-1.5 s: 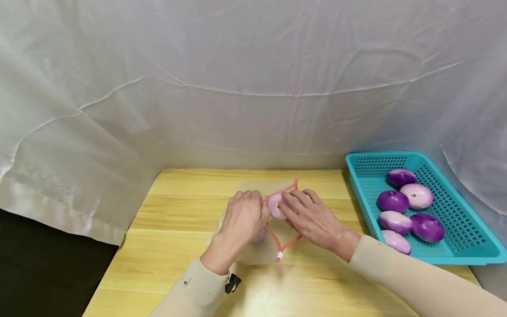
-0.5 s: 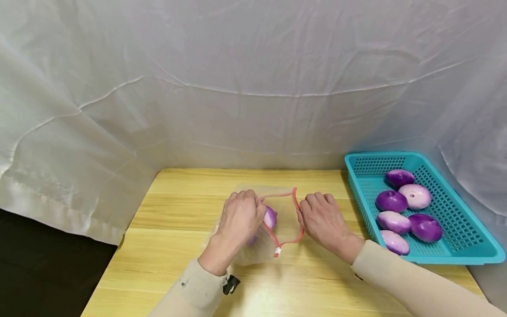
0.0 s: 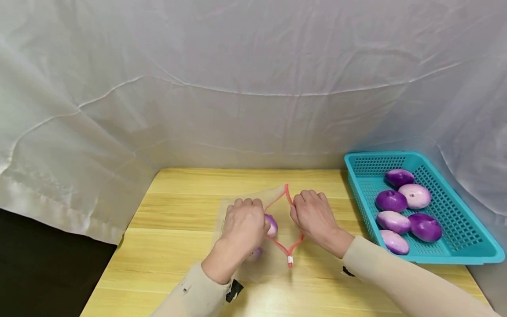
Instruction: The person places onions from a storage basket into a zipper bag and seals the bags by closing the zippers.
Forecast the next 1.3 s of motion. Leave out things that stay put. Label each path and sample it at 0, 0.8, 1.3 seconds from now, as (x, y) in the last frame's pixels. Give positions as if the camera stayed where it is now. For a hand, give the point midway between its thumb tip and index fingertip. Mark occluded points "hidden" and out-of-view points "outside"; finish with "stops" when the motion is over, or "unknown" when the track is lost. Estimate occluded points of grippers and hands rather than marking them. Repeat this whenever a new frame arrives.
right hand: (299, 207) (302, 207) (324, 197)

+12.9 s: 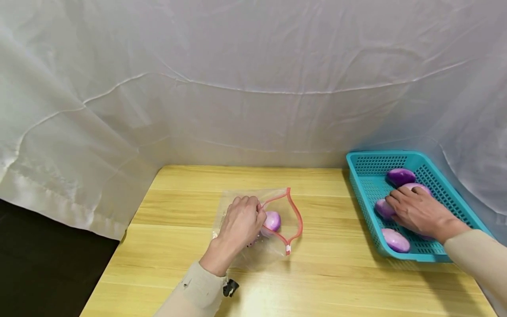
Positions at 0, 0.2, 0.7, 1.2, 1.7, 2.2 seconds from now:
oval purple and white onion: (388, 209) (388, 206) (386, 205) (383, 202) (379, 197) (380, 188)
right hand: (391, 209) (388, 206) (389, 208) (385, 203) (381, 200) (381, 193)

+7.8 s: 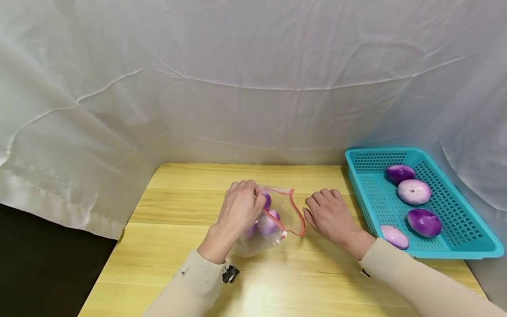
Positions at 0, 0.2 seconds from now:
right hand: (310, 206) (325, 201)

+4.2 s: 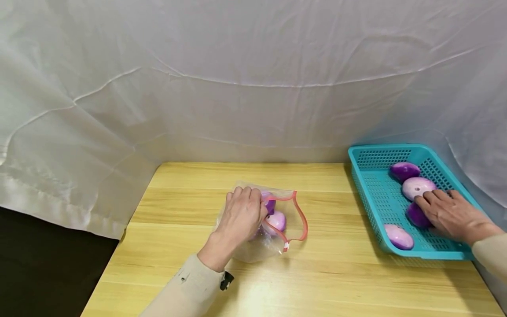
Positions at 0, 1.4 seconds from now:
dark purple onion: (421, 216) (399, 175)
right hand: (423, 213) (403, 177)

